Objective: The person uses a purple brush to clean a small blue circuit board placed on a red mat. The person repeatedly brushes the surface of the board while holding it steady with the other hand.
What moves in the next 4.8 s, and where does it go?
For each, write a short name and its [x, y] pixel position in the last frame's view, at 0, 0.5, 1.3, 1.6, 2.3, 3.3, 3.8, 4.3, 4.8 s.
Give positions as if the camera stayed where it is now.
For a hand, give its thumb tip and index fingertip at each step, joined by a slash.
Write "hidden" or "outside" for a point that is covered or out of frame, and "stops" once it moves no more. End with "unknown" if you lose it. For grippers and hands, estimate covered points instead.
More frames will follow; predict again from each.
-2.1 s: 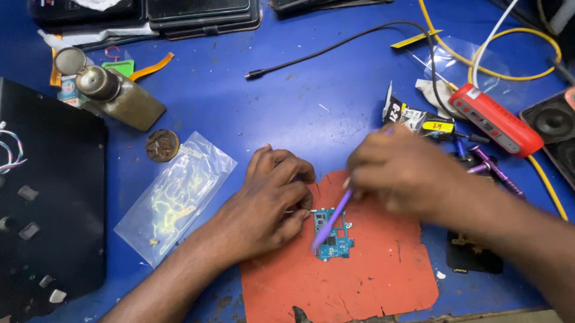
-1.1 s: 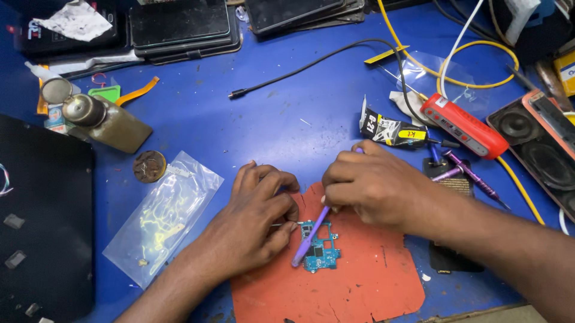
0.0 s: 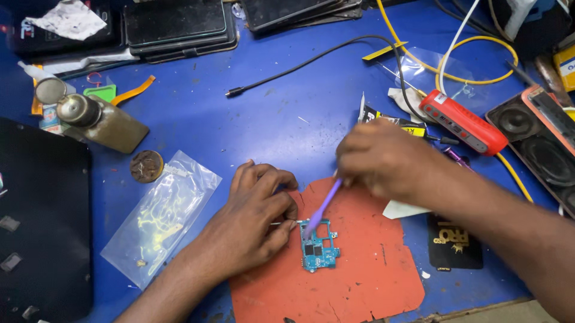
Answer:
purple brush: [324, 205] [312, 232] [324, 203] [320, 211] [323, 205] [322, 204] [316, 246] [323, 228] [330, 228]
right hand: [349, 184]/[342, 186] [347, 192]/[339, 193] [347, 178]/[342, 185] [352, 189]/[338, 191] [347, 188]/[345, 188] [351, 178]/[347, 184] [351, 209]/[337, 210] [359, 202]/[341, 202] [359, 203]/[342, 207]

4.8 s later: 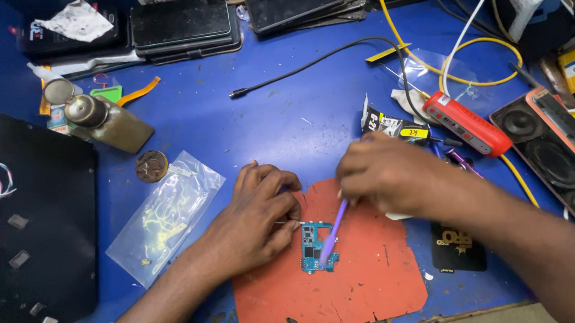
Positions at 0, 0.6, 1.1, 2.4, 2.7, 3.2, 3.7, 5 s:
purple brush: [335, 228] [338, 224] [334, 246] [316, 247] [313, 240] [327, 206] [311, 239] [312, 237]
right hand: [364, 204]/[347, 207] [370, 202]/[356, 202] [362, 209]/[348, 208] [352, 206]/[340, 207] [358, 200]/[339, 201] [353, 182]/[348, 187] [348, 201]/[336, 201] [350, 199]/[338, 201]

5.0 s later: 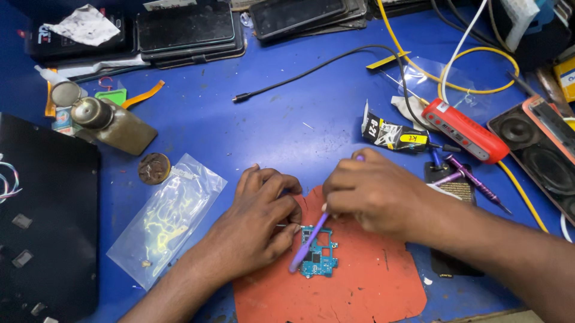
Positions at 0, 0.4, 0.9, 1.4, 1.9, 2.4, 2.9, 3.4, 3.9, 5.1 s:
purple brush: [311, 239] [316, 240] [319, 213] [314, 235] [315, 222] [314, 239] [319, 211] [310, 246] [318, 220] [326, 208]
right hand: [349, 200]/[337, 203] [353, 204]/[346, 207] [346, 193]/[337, 192] [351, 205]/[346, 207] [352, 195]/[338, 197] [356, 206]/[345, 209] [346, 189]/[342, 191] [355, 207]/[339, 209] [352, 196]/[338, 195] [357, 187]/[349, 189]

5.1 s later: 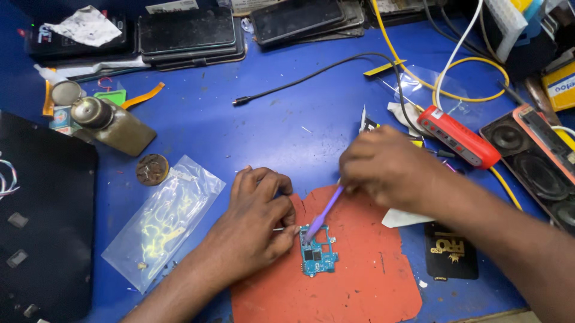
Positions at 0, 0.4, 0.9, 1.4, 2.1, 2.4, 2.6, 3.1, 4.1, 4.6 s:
purple brush: [326, 211] [312, 239] [324, 211] [311, 249] [318, 240] [319, 244] [323, 226] [334, 229] [341, 234] [329, 229]
right hand: [356, 191]/[348, 193] [352, 203]/[339, 205] [351, 185]/[346, 193] [354, 209]/[336, 209] [356, 205]/[344, 209] [357, 208]/[343, 209] [360, 197]/[348, 200] [361, 204]/[346, 207] [377, 212]/[355, 209] [367, 209]/[347, 206]

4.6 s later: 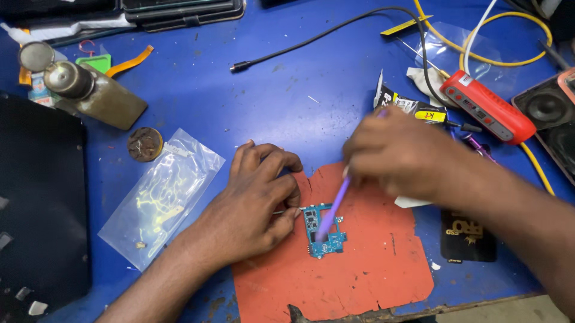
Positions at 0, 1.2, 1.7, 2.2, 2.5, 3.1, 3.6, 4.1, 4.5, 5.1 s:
purple brush: [335, 207] [322, 214] [317, 209] [327, 192] [324, 198] [323, 204] [314, 216] [326, 188] [319, 198] [325, 188]
right hand: [377, 187]/[355, 183] [371, 181]/[344, 183] [368, 175]/[344, 178] [361, 167]/[340, 173] [358, 172]/[339, 174] [367, 178]/[342, 178] [366, 180]/[343, 182] [360, 162]/[342, 167] [362, 171]/[343, 173] [359, 164]/[341, 169]

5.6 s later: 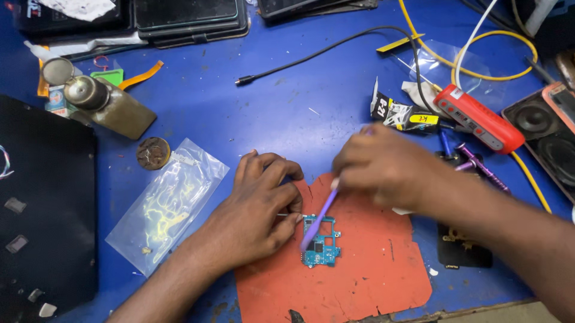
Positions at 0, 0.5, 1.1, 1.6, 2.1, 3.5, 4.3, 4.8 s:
purple brush: [321, 216] [314, 224] [315, 230] [329, 199] [316, 245] [329, 207] [325, 221] [318, 220]
right hand: [367, 189]/[344, 187] [369, 193]/[343, 189] [365, 194]/[341, 195] [365, 177]/[349, 182] [353, 204]/[339, 203] [374, 183]/[354, 181] [369, 195]/[343, 195] [365, 188]/[343, 192]

